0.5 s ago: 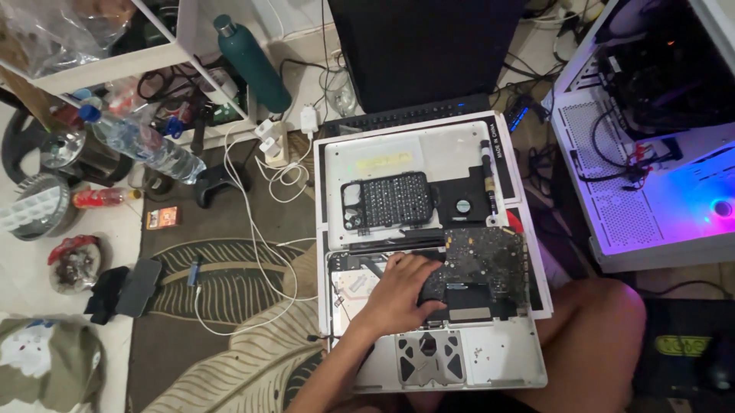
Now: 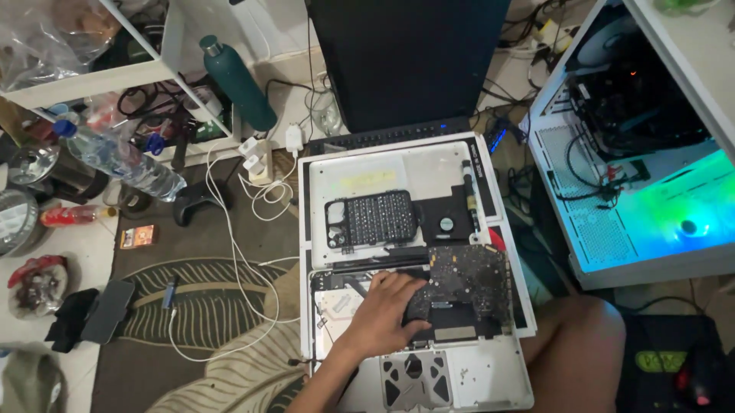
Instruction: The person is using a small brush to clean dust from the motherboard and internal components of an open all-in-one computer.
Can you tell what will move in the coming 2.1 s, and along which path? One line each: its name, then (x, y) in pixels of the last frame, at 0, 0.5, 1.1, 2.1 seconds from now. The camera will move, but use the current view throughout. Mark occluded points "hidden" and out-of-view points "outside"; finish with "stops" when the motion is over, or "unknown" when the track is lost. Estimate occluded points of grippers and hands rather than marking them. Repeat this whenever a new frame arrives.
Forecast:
small orange brush: hidden hidden (529, 316) (490, 304)

